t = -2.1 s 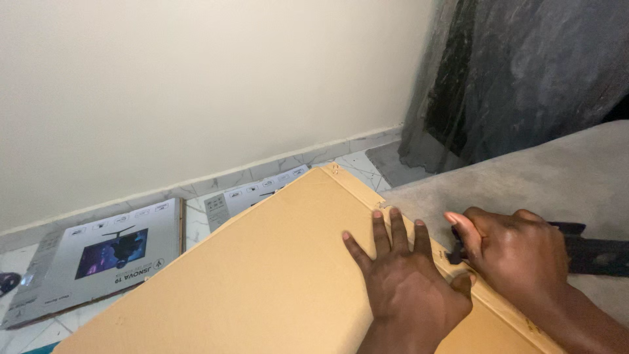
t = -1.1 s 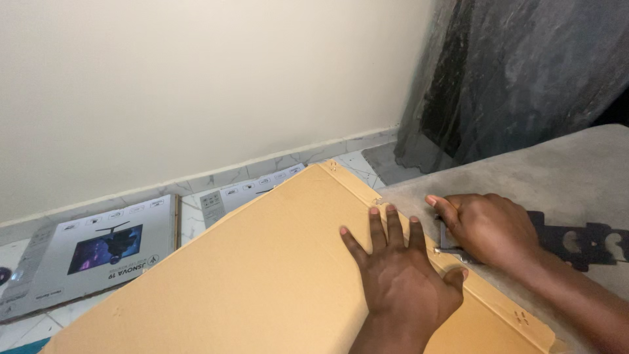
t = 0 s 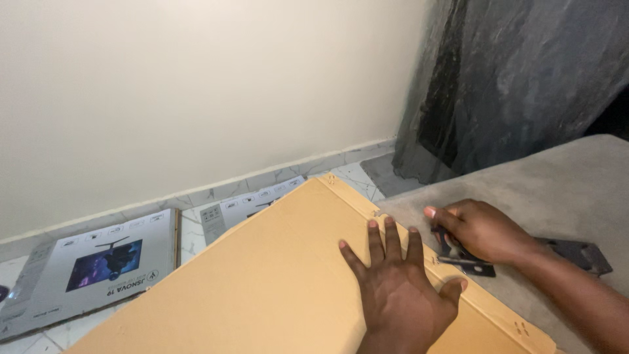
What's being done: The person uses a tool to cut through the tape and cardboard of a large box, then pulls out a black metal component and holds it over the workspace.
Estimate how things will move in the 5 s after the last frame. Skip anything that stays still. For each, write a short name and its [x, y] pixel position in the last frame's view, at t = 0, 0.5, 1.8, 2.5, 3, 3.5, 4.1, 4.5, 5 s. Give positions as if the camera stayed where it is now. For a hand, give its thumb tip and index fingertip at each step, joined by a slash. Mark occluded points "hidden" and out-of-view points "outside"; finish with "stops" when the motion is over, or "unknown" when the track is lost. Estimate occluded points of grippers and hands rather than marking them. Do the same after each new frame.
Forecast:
black metal mounting bracket: [521, 253] [524, 261] [533, 260] [537, 245] [541, 257] [547, 258] stops
left hand: [462, 283]/[405, 231] [469, 286]/[425, 224] [466, 287]/[442, 249] [466, 262]/[441, 251] [448, 256]/[445, 247] [442, 252]/[444, 245] [433, 252]/[442, 252] [439, 250]/[442, 249] [443, 254]/[446, 250]
right hand: [426, 211]/[454, 245] [432, 228]/[450, 252] [434, 234]/[441, 238] [479, 250]/[488, 239] [494, 256]/[491, 245] [495, 260]/[477, 241] [496, 257]/[478, 241] [497, 259]/[480, 240] [498, 259]/[480, 246]

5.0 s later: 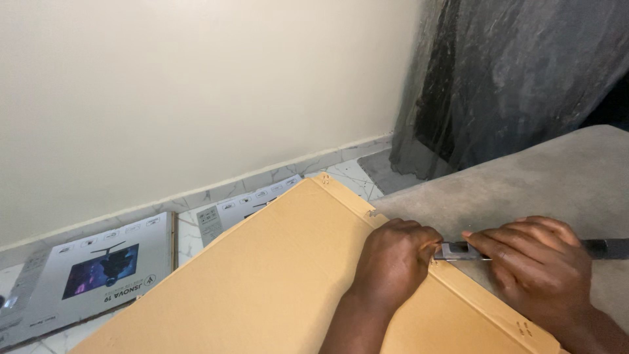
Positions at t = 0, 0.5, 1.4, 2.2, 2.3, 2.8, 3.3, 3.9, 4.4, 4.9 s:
left hand: [435, 245]/[438, 242] [435, 245]/[438, 247] [422, 243]/[432, 244] [427, 241]/[435, 239] [427, 241]/[434, 241] [422, 242]/[432, 239] [435, 242]/[433, 236] [433, 243]/[435, 241] [428, 242]/[432, 241] [427, 237]/[433, 240]

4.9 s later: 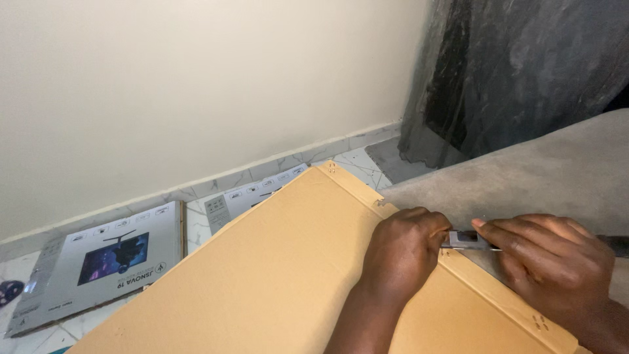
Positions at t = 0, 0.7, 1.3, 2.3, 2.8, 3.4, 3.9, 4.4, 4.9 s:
black metal mounting bracket: [545, 243] [543, 240] [544, 250] [542, 247] [543, 245] [549, 246] [549, 246] [538, 237] [522, 227]
left hand: [439, 229]/[446, 231] [441, 237]/[448, 231] [425, 235]/[444, 227] [437, 224]/[438, 222] [446, 227]/[439, 220] [441, 226]/[439, 220] [444, 226]/[437, 228] [438, 221]/[432, 222] [430, 217]/[431, 219]
right hand: [501, 243]/[485, 228] [495, 244]/[481, 225] [498, 247]/[476, 229] [496, 241]/[473, 220] [493, 238]/[473, 214] [496, 239]/[474, 216] [495, 237]/[475, 215] [483, 233]/[488, 202] [459, 252]/[483, 191]

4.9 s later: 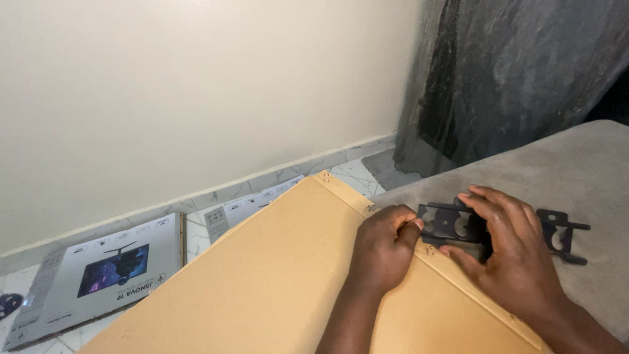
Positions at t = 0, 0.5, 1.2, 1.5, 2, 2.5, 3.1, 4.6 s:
black metal mounting bracket: [501, 229] [517, 220] [493, 234] [492, 236] [490, 236] [493, 233] [497, 226] [482, 221]
left hand: [417, 221]/[418, 223] [420, 237]/[422, 228] [456, 269]/[377, 220] [460, 267]/[368, 217] [459, 269]/[365, 218] [459, 268]/[368, 214] [451, 258]/[382, 207] [462, 276]/[399, 199]
right hand: [446, 255]/[465, 196] [482, 232]/[466, 195] [459, 244]/[457, 239] [460, 246]/[457, 239] [452, 246]/[448, 239] [440, 245]/[448, 240] [453, 233]/[433, 217] [416, 242]/[431, 225]

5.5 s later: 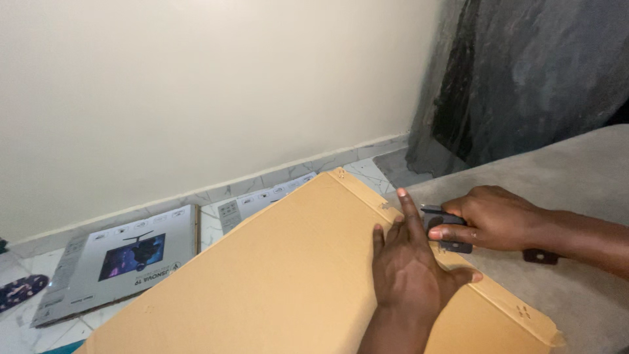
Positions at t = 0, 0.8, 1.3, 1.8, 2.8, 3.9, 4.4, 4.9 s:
black metal mounting bracket: [503, 232] [502, 236] [499, 236] [506, 234] [507, 235] [511, 231] [509, 234] [511, 246]
left hand: [482, 281]/[395, 192] [483, 279]/[396, 193] [485, 280]/[392, 195] [482, 279]/[388, 199] [483, 280]/[391, 197] [487, 277]/[391, 197] [476, 276]/[384, 196] [474, 277]/[382, 195]
right hand: [434, 238]/[463, 235] [424, 227]/[460, 239] [434, 233]/[460, 237] [435, 237]/[464, 233] [434, 248]/[467, 237] [431, 238]/[470, 237] [424, 240]/[469, 250] [425, 229]/[467, 245]

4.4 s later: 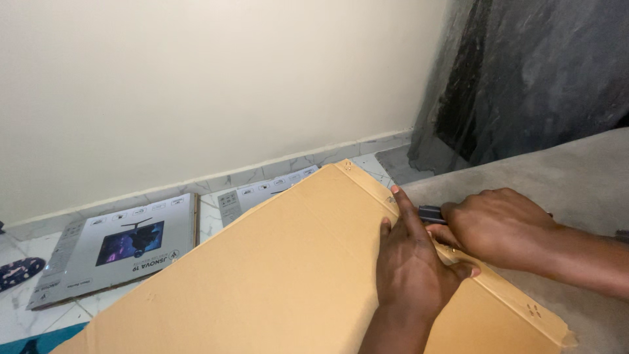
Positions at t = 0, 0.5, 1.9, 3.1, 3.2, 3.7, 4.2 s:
black metal mounting bracket: [516, 232] [518, 245] [552, 263] [527, 260] stops
left hand: [481, 273]/[389, 191] [479, 275]/[388, 189] [478, 270]/[434, 231] [473, 264]/[430, 225] [473, 263]/[429, 221] [467, 261]/[435, 206] [461, 258]/[440, 214]
right hand: [429, 236]/[474, 247] [430, 225]/[472, 242] [459, 218]/[508, 258] [466, 218]/[484, 256] [470, 220]/[480, 258] [466, 221]/[476, 257] [488, 206]/[480, 237]

